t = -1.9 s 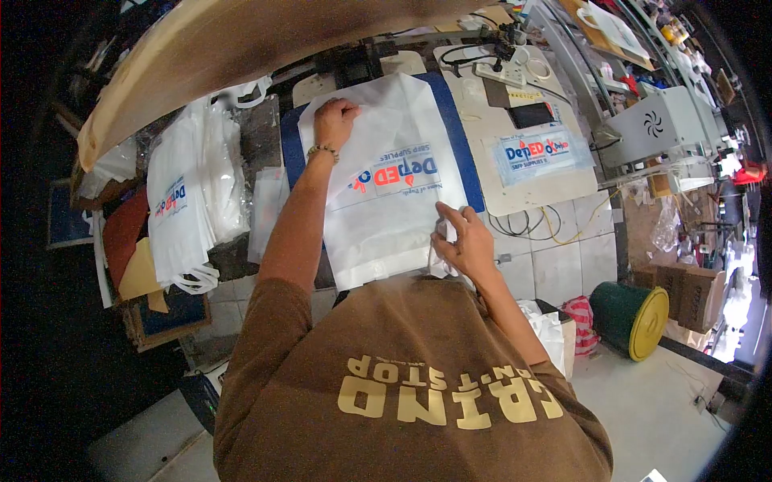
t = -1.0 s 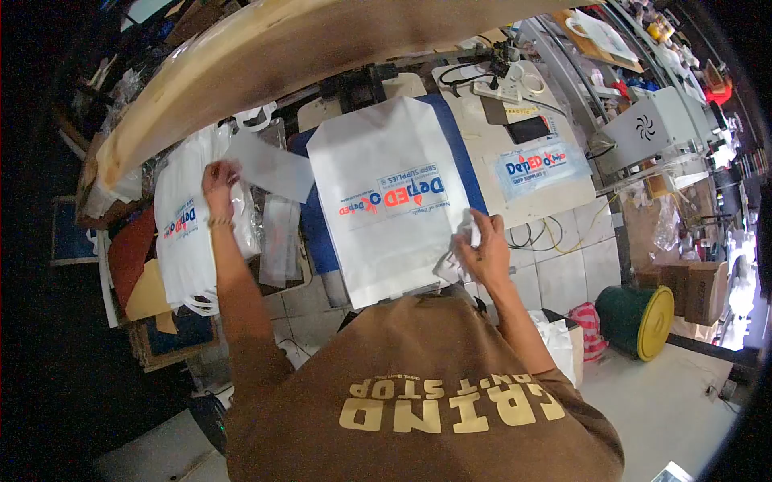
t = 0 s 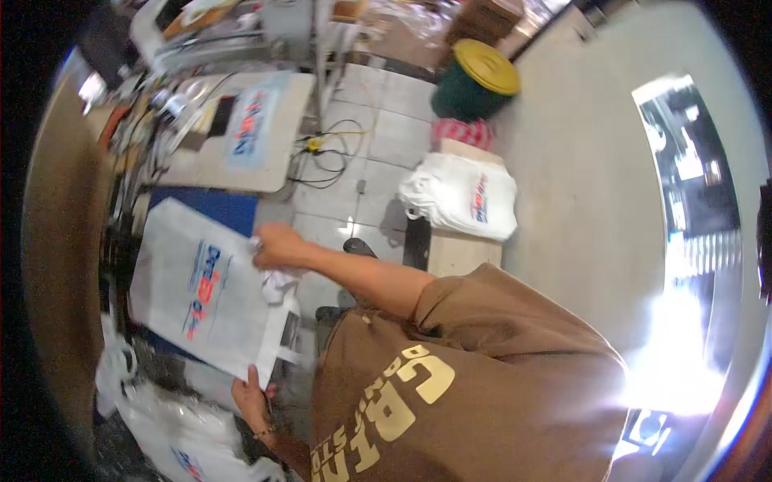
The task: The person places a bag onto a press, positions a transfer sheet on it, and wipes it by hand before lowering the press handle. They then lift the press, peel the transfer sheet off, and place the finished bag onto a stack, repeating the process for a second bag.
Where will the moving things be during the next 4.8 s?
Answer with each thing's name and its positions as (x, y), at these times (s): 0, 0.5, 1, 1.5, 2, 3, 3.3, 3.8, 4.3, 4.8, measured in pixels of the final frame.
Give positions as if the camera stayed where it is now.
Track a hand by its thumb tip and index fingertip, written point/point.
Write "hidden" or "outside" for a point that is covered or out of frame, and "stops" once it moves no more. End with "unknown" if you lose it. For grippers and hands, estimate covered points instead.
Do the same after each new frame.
white printed tote bag: (215, 289) (420, 153) (497, 167) (435, 179) stops
white printed tote bag: (183, 453) (183, 453) (183, 453) (183, 453) (198, 468) (240, 301) (245, 300) (241, 300) (227, 290) (224, 292)
white wiping cloth: (276, 277) (437, 226) (460, 229) (458, 248) (413, 242) (306, 250) (307, 249) (302, 247) (287, 231) (293, 226)
left hand: (250, 362)/(256, 368) (378, 193)/(374, 182) (458, 158)/(457, 151) (350, 228)/(341, 243) (199, 456)/(200, 472) (229, 374)/(222, 381) (232, 361)/(230, 366) (227, 360)/(222, 368) (217, 346)/(214, 356) (255, 299)/(234, 297)
right hand: (259, 263)/(261, 248) (443, 203)/(448, 198) (466, 214)/(468, 222) (451, 234)/(455, 236) (384, 234)/(391, 232) (268, 264)/(270, 250) (264, 266)/(271, 243) (267, 258)/(281, 248) (247, 239)/(259, 227) (262, 237)/(263, 222)

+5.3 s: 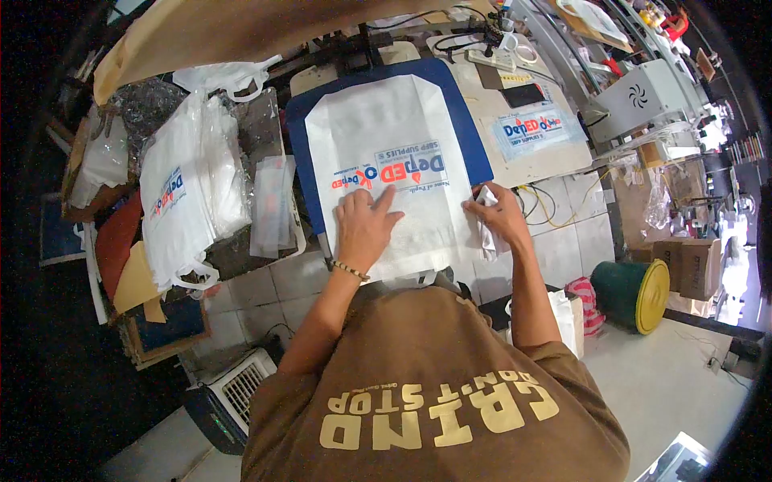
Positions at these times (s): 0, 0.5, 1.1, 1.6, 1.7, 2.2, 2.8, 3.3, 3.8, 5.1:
white printed tote bag: (387, 180) (390, 178) (391, 178) (395, 173) (398, 170) (395, 167) (391, 169) (393, 162) stops
translucent transfer sheet: (532, 130) (532, 130) (532, 130) (532, 130) (532, 130) (532, 130) (530, 127) (541, 139) (440, 225) (392, 170)
white wiping cloth: (487, 228) (487, 226) (486, 226) (486, 208) (491, 209) (510, 169) (519, 164) (556, 151) (488, 225) (460, 188)
left hand: (396, 212)/(387, 189) (383, 193)/(384, 181) (353, 195)/(349, 197) (320, 196)/(310, 186) (324, 194)/(313, 184) (327, 187)/(313, 180) (322, 179)/(310, 179) (333, 164)/(318, 162) (368, 153)/(397, 135) (402, 187)/(390, 155)
right hand: (467, 202)/(475, 195) (467, 203)/(475, 195) (467, 202)/(476, 198) (467, 187)/(477, 183) (468, 187)/(478, 184) (506, 146)/(521, 143) (521, 142)/(529, 133) (561, 124)/(564, 123) (493, 225)/(478, 213) (448, 183)/(451, 155)

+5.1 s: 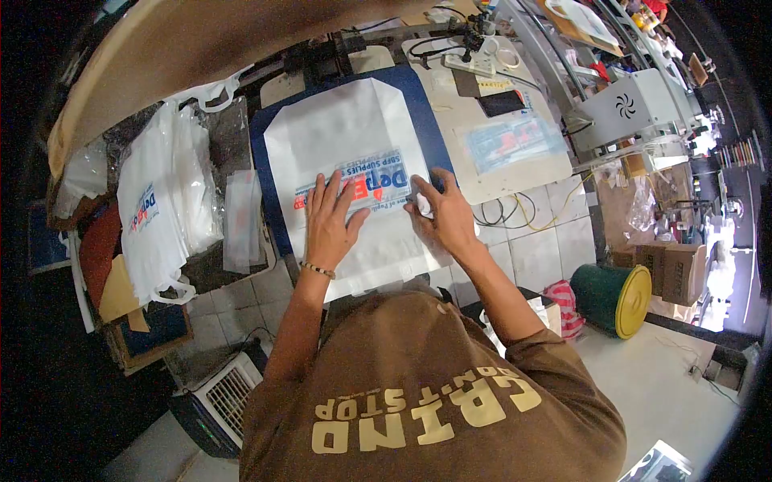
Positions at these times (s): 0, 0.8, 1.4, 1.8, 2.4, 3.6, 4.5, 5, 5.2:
translucent transfer sheet: (356, 190) (365, 177) (363, 181) (356, 179) (354, 175) stops
white wiping cloth: (425, 211) (436, 224) (452, 223) (435, 226) (471, 221) (438, 230) stops
left hand: (365, 209)/(352, 177) (280, 180)/(273, 176) (364, 193)/(362, 168) (366, 191)/(361, 164) (367, 188)/(359, 162) (366, 186)/(359, 161) (367, 187)/(360, 163) (367, 187)/(360, 163) (360, 188)/(356, 165)
right hand: (411, 205)/(416, 176) (438, 209)/(437, 186) (452, 212)/(449, 194) (413, 201)/(417, 182) (412, 197)/(412, 179) (407, 188)/(409, 181) (408, 188)/(409, 178) (409, 188)/(405, 173) (401, 187)/(402, 175)

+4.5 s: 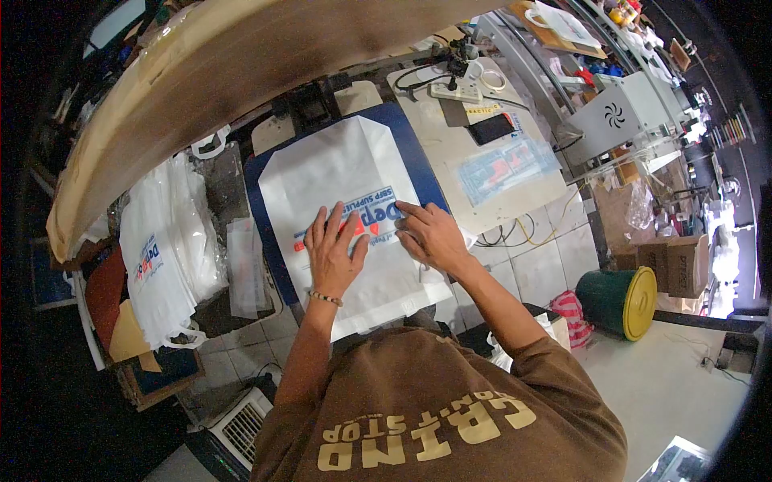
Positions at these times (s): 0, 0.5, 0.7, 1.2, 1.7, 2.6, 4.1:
white wiping cloth: (434, 270) (433, 270) (435, 267) (428, 262) (420, 263) (420, 263) (426, 254)
left hand: (363, 235)/(354, 211) (364, 235)/(354, 212) (357, 237)/(351, 215) (304, 248)/(297, 231) (299, 249)/(289, 232) stops
right hand: (403, 234)/(404, 224) (404, 234)/(399, 218) (397, 233)/(397, 221) (389, 231)/(378, 210) (388, 234)/(380, 208) (387, 234)/(383, 207) (407, 230)/(396, 205)

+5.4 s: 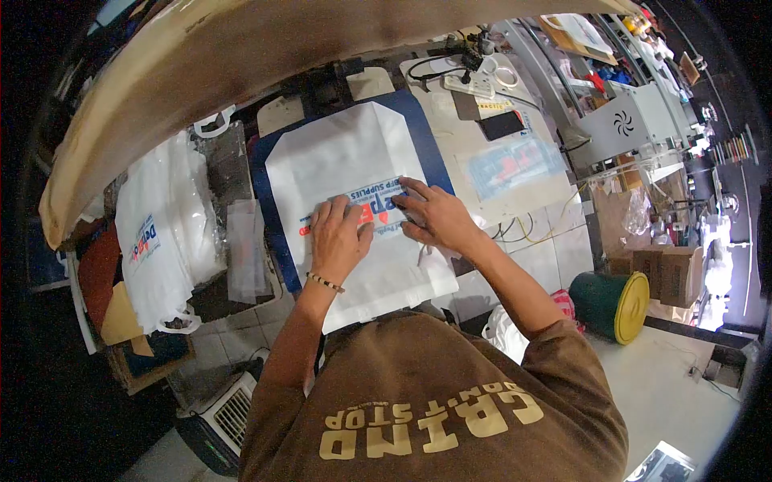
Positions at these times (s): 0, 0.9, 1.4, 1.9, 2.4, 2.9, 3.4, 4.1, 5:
white wiping cloth: (437, 251) (488, 294) (469, 296) (474, 309) (455, 323) (408, 320) (366, 365) (240, 283) (240, 283)
heat press upper plate with handle: (277, 42) (277, 42) (277, 42) (286, 40) (376, 215) (360, 210) (345, 211) stops
right hand: (407, 225)/(400, 198) (499, 273)/(504, 267) (480, 278)/(482, 272) (487, 302)/(493, 293) (537, 373)/(548, 360) (386, 345)/(406, 331) (337, 423)/(316, 400) (378, 300)/(403, 307) (364, 316)/(389, 307)

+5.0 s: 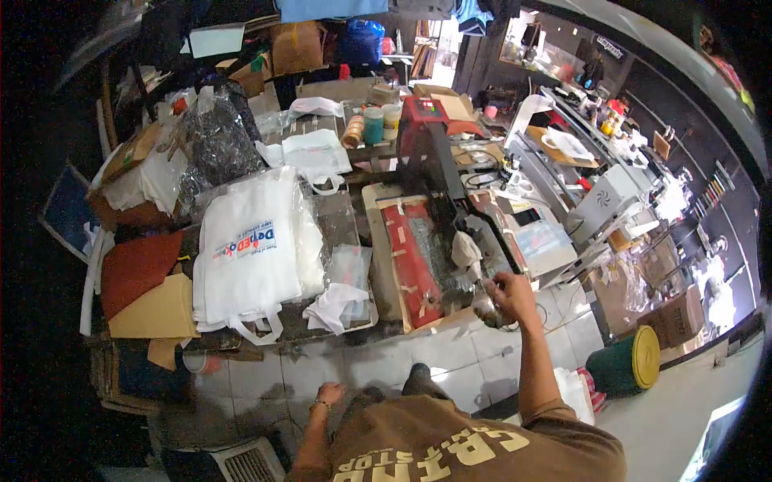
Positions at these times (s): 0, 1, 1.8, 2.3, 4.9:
left hand: (343, 386)/(341, 388) (344, 430)/(343, 434) (353, 432)/(350, 435) (346, 385)/(338, 385) unknown

